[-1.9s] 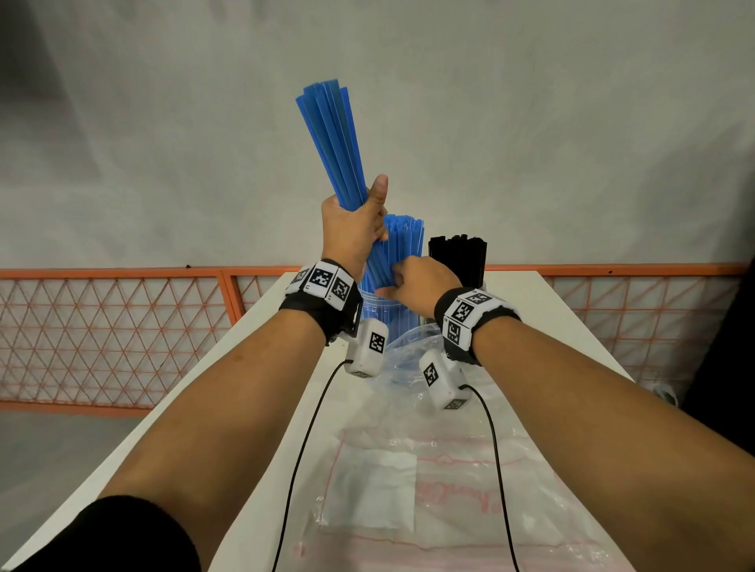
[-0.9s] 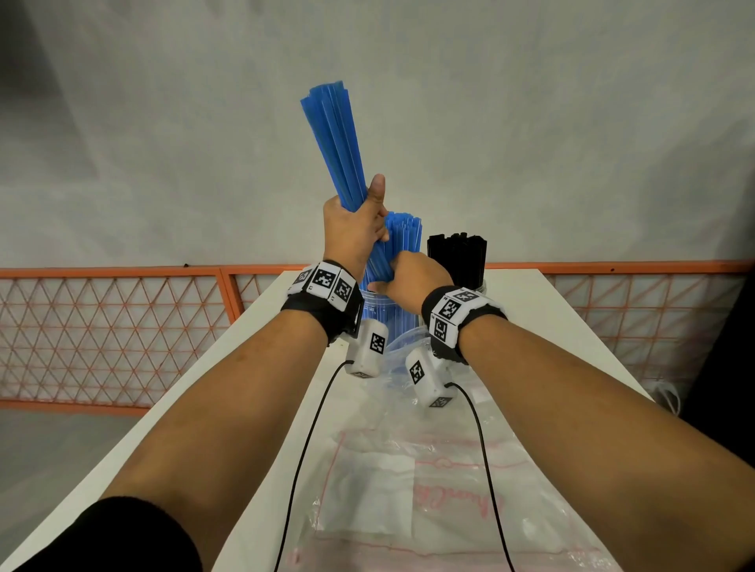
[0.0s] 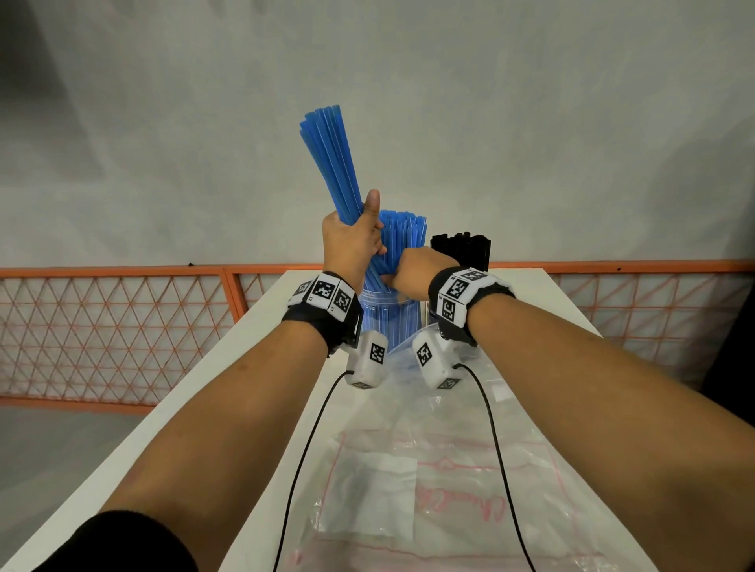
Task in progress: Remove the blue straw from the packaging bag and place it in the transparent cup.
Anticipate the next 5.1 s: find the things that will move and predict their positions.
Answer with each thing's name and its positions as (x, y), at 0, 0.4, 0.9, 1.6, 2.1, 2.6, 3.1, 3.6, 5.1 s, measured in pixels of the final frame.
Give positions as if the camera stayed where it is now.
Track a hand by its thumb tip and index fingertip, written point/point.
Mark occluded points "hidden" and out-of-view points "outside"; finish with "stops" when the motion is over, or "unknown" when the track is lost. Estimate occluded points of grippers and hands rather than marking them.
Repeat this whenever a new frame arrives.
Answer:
bundle of blue straws: (349, 208) (360, 212) (370, 228) (371, 230) (373, 241) (379, 260) (379, 276) (378, 288) hidden
left hand: (374, 191)/(372, 221) (385, 197)/(379, 221) (396, 208)/(390, 232) (391, 200)/(383, 229) (388, 188)/(379, 215) (392, 190)/(386, 217) (389, 183)/(383, 218) (390, 225)/(385, 201) (421, 220)/(413, 207)
right hand: (381, 276)/(407, 284) (403, 283)/(410, 284) (379, 298)/(407, 297) (364, 286)/(393, 280) (363, 284)/(397, 284) (368, 276)/(397, 284) (361, 281)/(394, 287) (365, 277)/(394, 287) (385, 270)/(401, 271)

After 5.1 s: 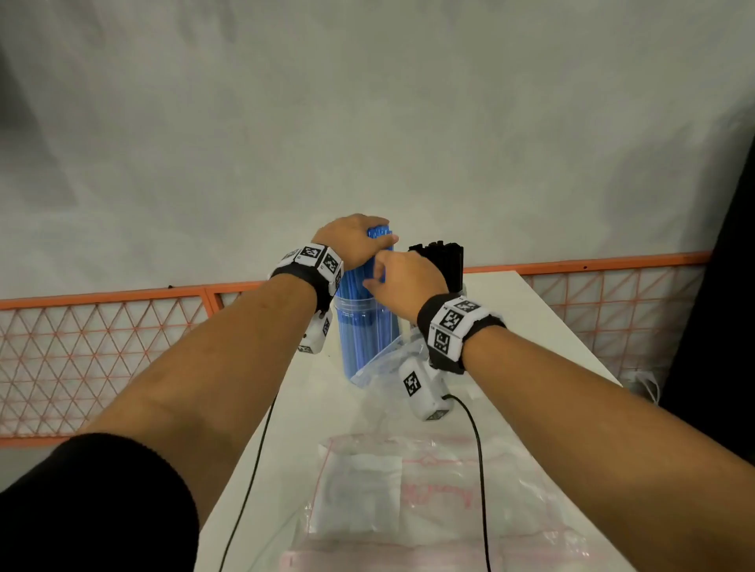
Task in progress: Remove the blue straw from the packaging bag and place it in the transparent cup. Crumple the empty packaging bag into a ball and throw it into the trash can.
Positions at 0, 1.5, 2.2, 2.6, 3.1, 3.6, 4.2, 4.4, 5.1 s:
clear plastic packaging bag: (427, 481) (623, 401) outside outside outside outside outside outside outside
left hand: (394, 233)/(386, 221) (601, 327)/(588, 314) outside outside outside outside outside outside (501, 344)/(496, 336)
right hand: (362, 282)/(377, 281) (597, 356)/(611, 306) outside outside outside outside outside outside (519, 374)/(530, 323)

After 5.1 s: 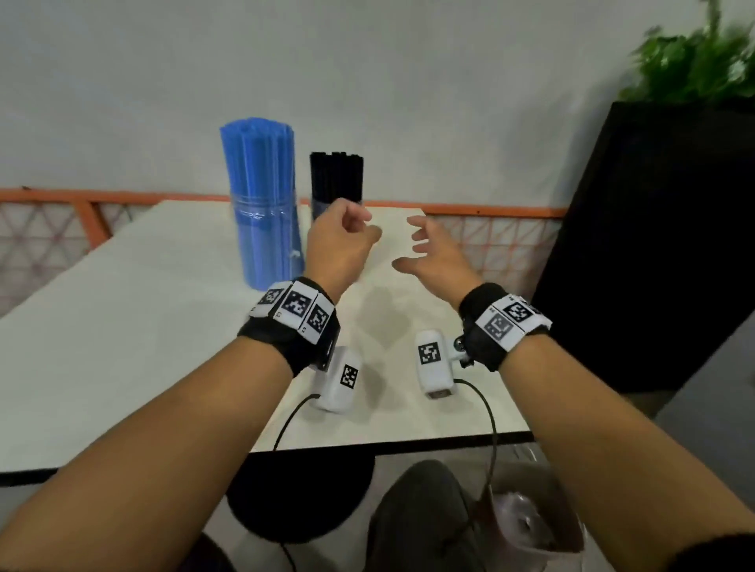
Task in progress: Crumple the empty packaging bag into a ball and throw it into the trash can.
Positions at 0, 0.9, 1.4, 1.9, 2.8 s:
transparent cup of blue straws: (267, 224) (270, 219) (332, 222) (350, 212) (346, 204)
transparent cup of black straws: (335, 200) (332, 213) (391, 220) (406, 209) (401, 202)
left hand: (377, 231)/(371, 222) (289, 193)/(251, 181) (352, 205)/(319, 189) (367, 193)/(337, 177) (363, 187)/(333, 173)
right hand: (391, 262)/(406, 222) (312, 200)/(345, 185) (376, 207)/(404, 194) (393, 197)/(417, 186) (388, 190)/(412, 181)

